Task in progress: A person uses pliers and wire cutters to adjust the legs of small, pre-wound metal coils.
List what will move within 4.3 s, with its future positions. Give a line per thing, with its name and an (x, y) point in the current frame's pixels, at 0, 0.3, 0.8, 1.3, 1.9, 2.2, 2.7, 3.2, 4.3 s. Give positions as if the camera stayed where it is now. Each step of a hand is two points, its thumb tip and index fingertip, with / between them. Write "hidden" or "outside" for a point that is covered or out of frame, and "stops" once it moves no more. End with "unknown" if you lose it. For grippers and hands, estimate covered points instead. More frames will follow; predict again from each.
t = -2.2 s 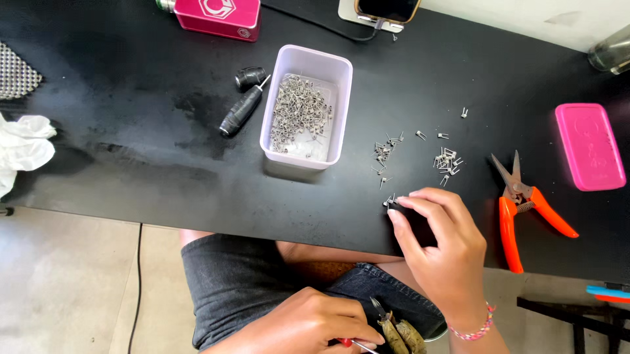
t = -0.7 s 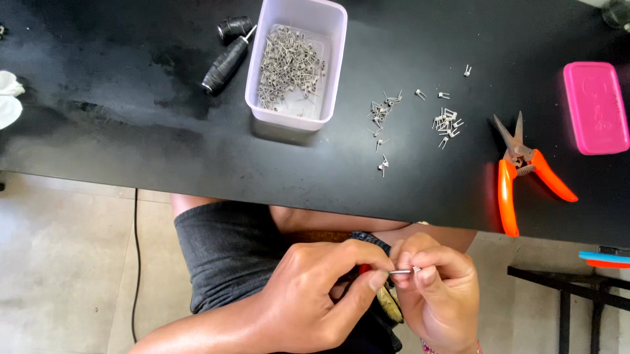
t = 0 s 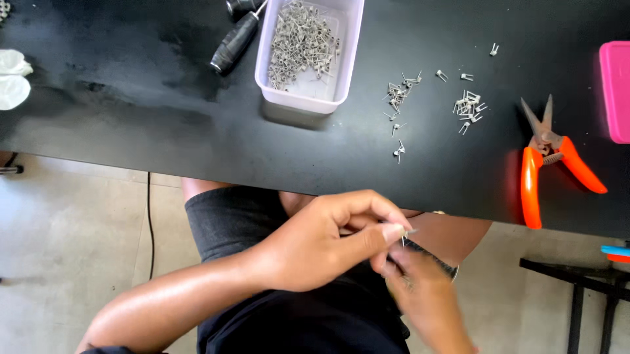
pliers with yellowish wrapped handles: (394, 284) (393, 285) (440, 271) (431, 269) (423, 274) (422, 274) (421, 271) (417, 269) (421, 276)
red and black handled metal rod: (402, 232) (408, 225) (405, 222) (403, 216) (389, 208) (392, 221) (393, 219) (392, 213) (395, 211)
small metal coil: (405, 235) (410, 227) (407, 223) (404, 218) (387, 211) (396, 224) (399, 224) (396, 215) (398, 213)
left hand: (395, 230)/(408, 233) (404, 222)/(403, 231) (398, 226)/(404, 224) (394, 220)/(399, 221) (374, 212)/(380, 202) (381, 226)/(392, 225) (380, 225)/(398, 222) (376, 212)/(396, 216) (386, 211)/(389, 202)
right hand: (383, 265)/(380, 258) (385, 292)/(391, 267) (443, 275)/(457, 269) (428, 276)/(444, 278) (437, 281)/(445, 279) (433, 281)/(442, 275) (432, 284)/(440, 274) (425, 279)/(436, 279) (423, 284)/(440, 285)

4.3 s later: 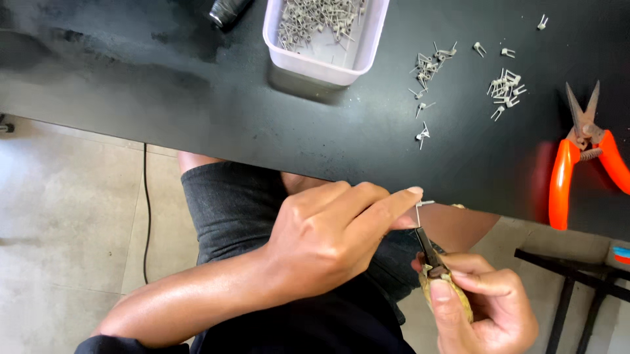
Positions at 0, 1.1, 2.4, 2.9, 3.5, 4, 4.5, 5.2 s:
red and black handled metal rod: (419, 204) (411, 210) (421, 230) (414, 221) (391, 229) (413, 221) (413, 224) (420, 223)
small metal coil: (418, 205) (410, 211) (424, 230) (415, 224) (423, 231) (418, 223) (417, 224) (422, 225)
left hand: (409, 203)/(414, 194) (394, 205)/(406, 201) (409, 228)/(412, 201) (399, 227)/(414, 216) (419, 249)/(423, 219) (403, 225)/(405, 194) (396, 219)/(416, 222) (416, 220)/(412, 220)

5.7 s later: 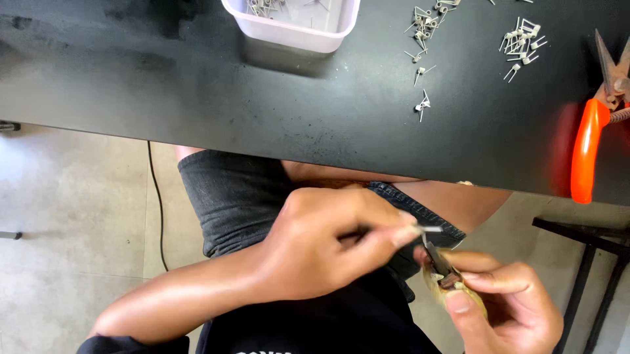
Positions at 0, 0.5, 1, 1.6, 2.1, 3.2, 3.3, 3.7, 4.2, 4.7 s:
pliers with yellowish wrapped handles: (450, 282) (452, 286) (417, 281) (416, 282) (434, 290) (438, 285) (434, 282) (438, 277) (433, 278) (441, 279)
red and black handled metal rod: (420, 229) (430, 306) (418, 302) (402, 288) (395, 292) (364, 239) (362, 232) (369, 225) (426, 225) (379, 233)
small metal coil: (421, 230) (424, 304) (389, 277) (380, 272) (387, 285) (426, 243) (424, 237) (429, 229) (433, 224) (435, 231)
left hand: (404, 232)/(404, 228) (415, 297)/(414, 283) (403, 280)/(400, 275) (390, 262)/(387, 268) (384, 279)/(391, 281) (398, 245)/(390, 255) (399, 238)/(393, 246) (402, 228)/(397, 234) (408, 220)/(405, 233) (412, 231)/(408, 239)
right hand: (455, 292)/(468, 287) (464, 309)/(482, 284) (423, 299)/(415, 253) (425, 276)/(405, 250) (449, 286)/(429, 267) (455, 305)/(458, 299) (452, 300)/(457, 293) (451, 296)/(464, 289) (443, 294)/(458, 287) (452, 295)/(470, 289)

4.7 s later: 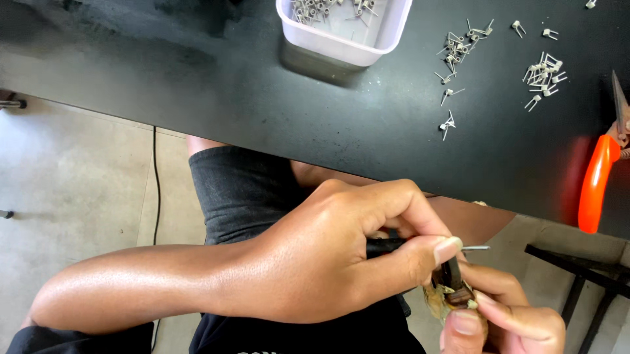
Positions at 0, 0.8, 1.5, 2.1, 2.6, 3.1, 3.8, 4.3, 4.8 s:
orange-handled wire cutters: (616, 149) (616, 149) (616, 149) (616, 149) (616, 149) (616, 149) (616, 149) (616, 149) outside
pliers with yellowish wrapped handles: (457, 297) (515, 340) hidden hidden outside (502, 347) (434, 250) (411, 257) (411, 257)
red and black handled metal rod: (413, 246) (403, 313) (405, 315) (408, 313) (397, 296) (393, 301) (347, 303) (390, 280) (441, 220)
small metal coil: (460, 249) (453, 293) (446, 337) outside (440, 341) (435, 353) (419, 318) (466, 292) (522, 233)
left hand: (449, 247)/(441, 254) outside/(464, 335) outside outside outside/(467, 336) outside/(450, 343) (418, 336)/(413, 308) (464, 298)/(460, 285) (519, 223)/(509, 223)
right hand: (468, 313)/(485, 309) (536, 341)/(494, 333) (410, 324)/(464, 345) outside (445, 352)/(508, 346) (440, 342)/(484, 329) (414, 256)/(417, 235) outside outside

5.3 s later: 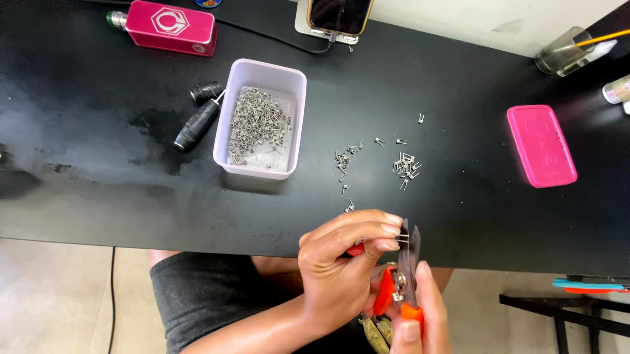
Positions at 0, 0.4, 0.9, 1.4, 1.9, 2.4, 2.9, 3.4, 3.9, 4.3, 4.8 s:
orange-handled wire cutters: (404, 285) (403, 286) (453, 266) (484, 205) stops
red and black handled metal rod: (355, 249) (354, 250) (336, 243) (322, 242) (283, 295) (290, 300) (297, 305) (304, 310) (315, 278) (315, 298) (323, 299)
small metal coil: (400, 238) (399, 238) (377, 232) (352, 232) (333, 232) (335, 238) (385, 186) stops
small metal coil: (348, 208) (348, 208) (348, 208) (348, 208) (348, 208) (348, 208) (348, 208) (348, 211) (362, 289) (371, 302) (362, 304)
left hand: (390, 231)/(393, 242) (389, 233)/(392, 242) (371, 234)/(370, 234) (327, 233)/(327, 237) (311, 292)/(324, 288) (320, 283)/(328, 291) (334, 283)/(345, 281) (329, 307)/(343, 309) (316, 275)/(321, 273) (327, 298)/(335, 297) (348, 300)/(338, 292)
right hand: (410, 324)/(420, 269) (408, 323)/(419, 269) (454, 305)/(476, 249) (454, 225)/(470, 193) (356, 242)/(344, 231) (374, 251)/(334, 243) (390, 205)/(384, 192) (351, 205)/(351, 207) (363, 280)/(358, 283) (374, 298)/(368, 294) (373, 304)/(354, 298)

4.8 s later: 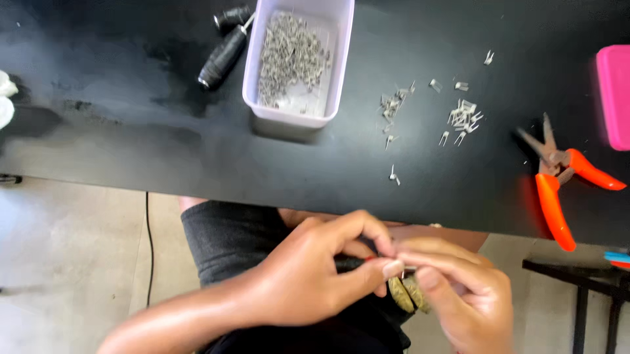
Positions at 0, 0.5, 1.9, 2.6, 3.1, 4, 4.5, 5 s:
pliers with yellowish wrapped handles: (406, 290) (395, 287) (412, 282) (421, 285) (422, 285) (423, 286) (422, 286) (425, 294)
red and black handled metal rod: (369, 263) (393, 238) (357, 226) (390, 236) (392, 233) (392, 234) (394, 223) (365, 232)
small metal coil: (406, 268) (402, 237) (379, 221) (398, 237) (399, 236) (402, 236) (404, 225) (405, 230)
left hand: (399, 266)/(387, 256) (395, 225)/(395, 241) (368, 219)/(387, 227) (378, 236)/(392, 242) (381, 235)/(389, 241) (382, 230)/(397, 236) (386, 225)/(393, 214) (391, 232)/(392, 218)
right hand: (419, 270)/(395, 261) (388, 298)/(399, 274) (409, 288)/(428, 291) (429, 291)/(440, 296) (423, 296)/(421, 283) (422, 298)/(440, 293) (420, 297)/(439, 300) (427, 310)/(448, 308)

